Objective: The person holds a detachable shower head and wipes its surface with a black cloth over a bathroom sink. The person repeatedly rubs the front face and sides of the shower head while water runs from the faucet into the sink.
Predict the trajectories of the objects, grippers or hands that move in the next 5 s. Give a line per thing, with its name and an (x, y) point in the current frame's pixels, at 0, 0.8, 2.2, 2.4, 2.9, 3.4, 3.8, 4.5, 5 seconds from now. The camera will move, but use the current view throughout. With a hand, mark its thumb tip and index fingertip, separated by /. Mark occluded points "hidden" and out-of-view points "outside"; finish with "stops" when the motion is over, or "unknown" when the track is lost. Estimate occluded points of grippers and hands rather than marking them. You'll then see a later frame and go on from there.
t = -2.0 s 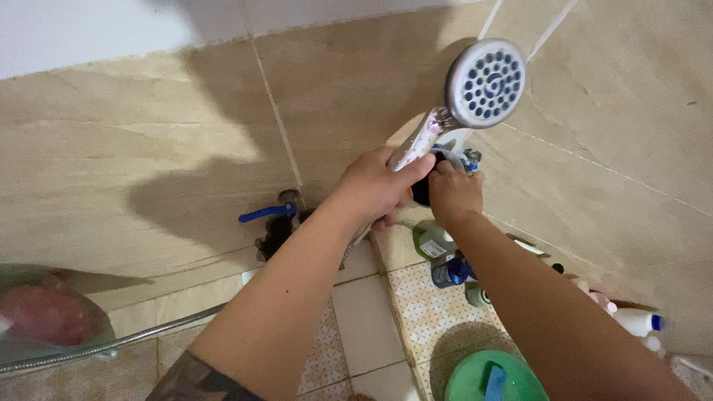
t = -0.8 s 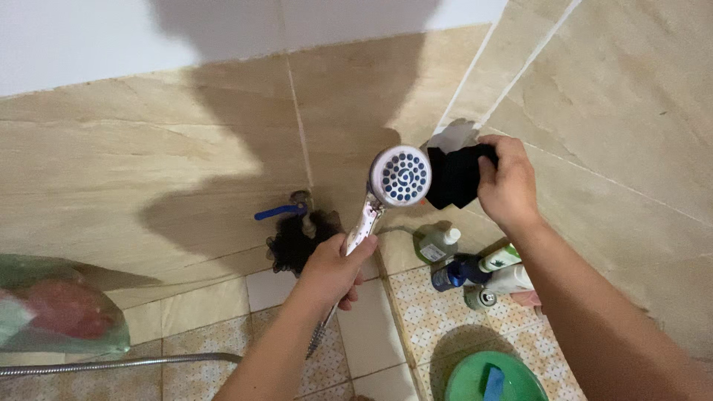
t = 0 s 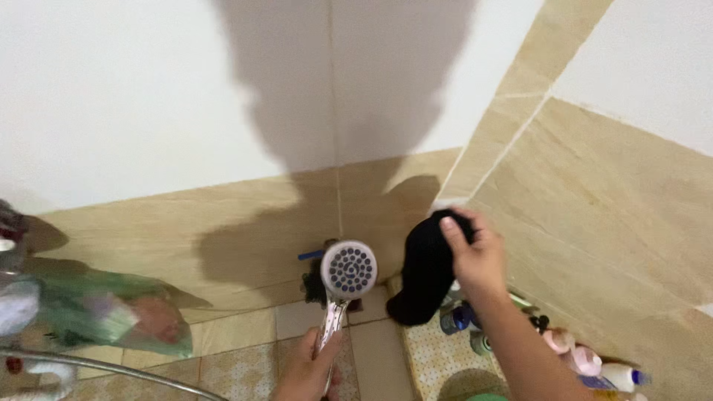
chrome handheld shower head with hose: (346, 278) (176, 288) (23, 358) (18, 370) (40, 373) outside outside outside outside
black cloth: (426, 267) (205, 297) (103, 370) (81, 374) (83, 372) (64, 318) (28, 339) (49, 295) (43, 366)
metal faucet handle: hidden hidden (160, 233) (160, 233) (160, 233) (81, 237) outside outside outside
left hand: (338, 334)/(339, 338) (172, 367)/(186, 378) outside outside outside outside outside outside outside
right hand: (445, 223)/(449, 212) (211, 264)/(227, 238) (94, 342)/(96, 308) (75, 347)/(76, 322) (71, 348)/(76, 323) (42, 286)/(41, 248) (16, 328)/(29, 292) (47, 265)/(62, 249) (22, 326)/(45, 297)

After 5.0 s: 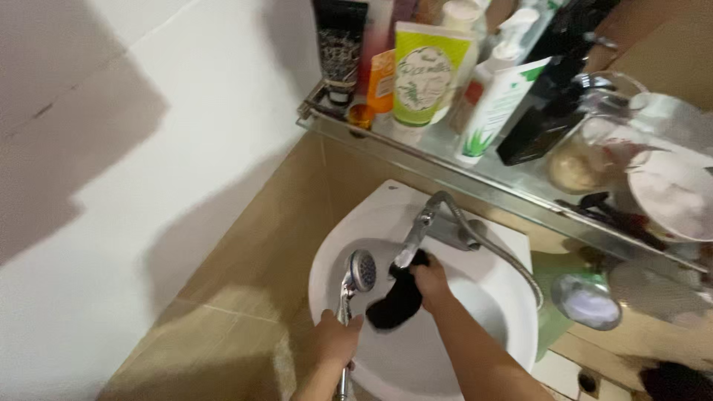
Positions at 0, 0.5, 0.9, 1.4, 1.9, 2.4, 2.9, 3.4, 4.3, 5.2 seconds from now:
chrome handheld shower head with hose: (358, 276) (338, 256) (325, 251) (323, 250) (351, 244) (371, 220) (373, 240) (366, 259) (366, 271) (371, 270)
black cloth: (398, 297) (374, 250) (365, 267) (365, 257) (391, 263) (418, 258) (398, 251) (376, 253) (372, 257) (380, 257)
left hand: (360, 315)/(340, 322) (343, 295)/(322, 305) (331, 289)/(308, 298) (329, 290)/(308, 302) (353, 279)/(333, 288) (364, 249)/(365, 265) (364, 268)/(373, 277) (361, 280)/(369, 285) (363, 287)/(374, 288) (369, 283)/(376, 286)
right hand: (409, 267)/(415, 253) (388, 241)/(387, 235) (379, 226)/(378, 225) (382, 222)/(383, 220) (395, 232)/(399, 225) (420, 233)/(421, 232) (405, 244)/(421, 229) (371, 251)/(382, 245) (368, 259)/(376, 249) (376, 258)/(394, 240)

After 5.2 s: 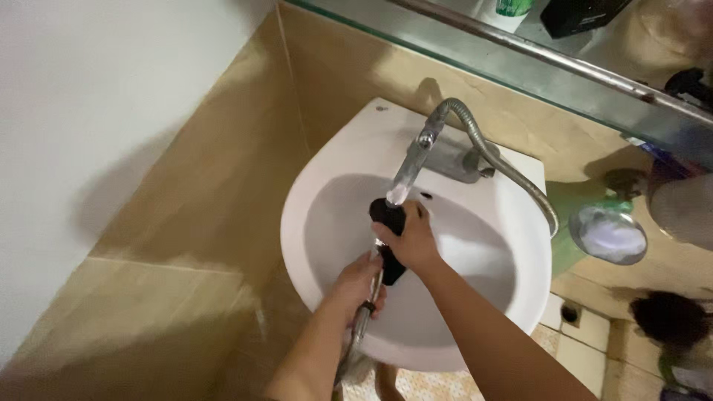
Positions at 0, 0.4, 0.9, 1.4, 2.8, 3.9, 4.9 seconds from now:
chrome handheld shower head with hose: (380, 242) (376, 243) (375, 239) (377, 232) (381, 228) (404, 257) (389, 259)
black cloth: (388, 226) (378, 226) (381, 227) (385, 230) (395, 230) (414, 277) (401, 253)
left hand: (378, 257)/(385, 260) (375, 255)/(386, 254) (376, 260)/(383, 268) (373, 260)/(377, 271) (379, 261)/(383, 254) (379, 291)/(385, 287) (379, 289)/(382, 280)
right hand: (384, 227)/(404, 207) (378, 227)/(391, 207) (378, 224)/(390, 208) (386, 216)/(397, 206) (395, 213)/(410, 201) (423, 226)/(425, 226) (396, 247)/(401, 227)

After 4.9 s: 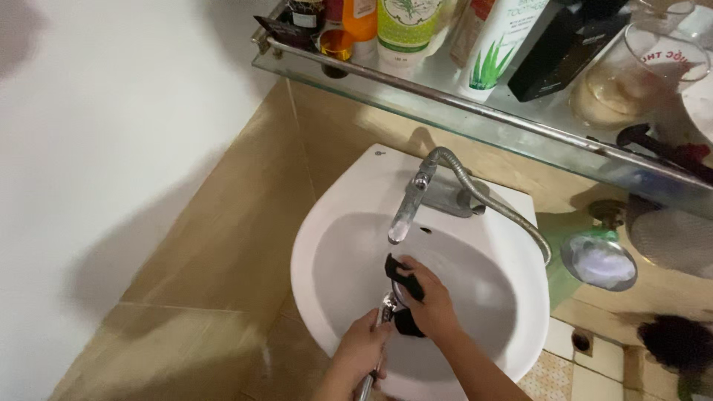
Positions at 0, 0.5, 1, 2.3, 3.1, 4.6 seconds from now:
chrome handheld shower head with hose: (396, 294) (395, 281) (392, 282) (393, 283) (372, 289) (382, 281)
black cloth: (407, 287) (427, 323) (419, 314) (461, 246) (376, 275) (399, 319)
left hand: (388, 325)/(390, 315) (383, 321)/(387, 321) (383, 320)/(385, 325) (381, 323)/(383, 316) (379, 306)/(381, 306) (378, 348)/(369, 322)
right hand: (401, 282)/(406, 263) (427, 298)/(419, 277) (419, 281)/(421, 262) (459, 217)/(470, 212) (367, 264)/(381, 255) (379, 259)/(385, 252)

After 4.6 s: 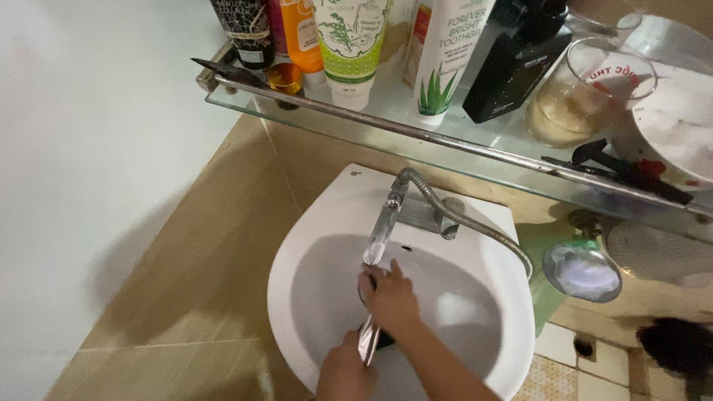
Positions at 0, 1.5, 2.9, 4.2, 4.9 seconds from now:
chrome handheld shower head with hose: (368, 299) (366, 286) (397, 264) (397, 280) (392, 287)
black cloth: (385, 338) (392, 324) (376, 293) (404, 311) (400, 308)
left hand: (364, 369)/(356, 342) (368, 356)/(357, 336) (353, 310)/(369, 339) (380, 352)/(372, 376) (380, 360)/(372, 374)
right hand: (362, 277)/(370, 269) (354, 314)/(354, 303) (372, 290)/(368, 280) (418, 255)/(420, 252) (401, 280)/(403, 269)

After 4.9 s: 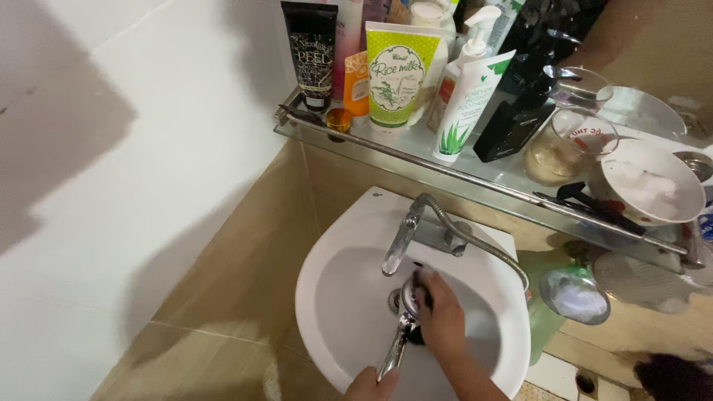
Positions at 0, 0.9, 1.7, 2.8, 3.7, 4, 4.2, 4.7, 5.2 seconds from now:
chrome handheld shower head with hose: (409, 303) (402, 300) (420, 285) (409, 300) (410, 315) (397, 321) (401, 314) (399, 314) (400, 305)
black cloth: (419, 319) (413, 330) (417, 327) (424, 331) (424, 347) (413, 319) (421, 335) (416, 333) (412, 317)
left hand: (395, 371)/(386, 385) (394, 369)/(381, 377) (391, 347)/(380, 348) (404, 341)/(396, 354) (398, 350)/(384, 350) (394, 350)/(382, 349) stops
right hand: (420, 294)/(422, 283) (418, 289)/(421, 285) (435, 281)/(432, 281) (416, 300)/(425, 294) (423, 291)/(430, 292) (403, 314)/(412, 308) (412, 297)/(420, 296) (407, 298)/(416, 294) (398, 308)/(412, 303)

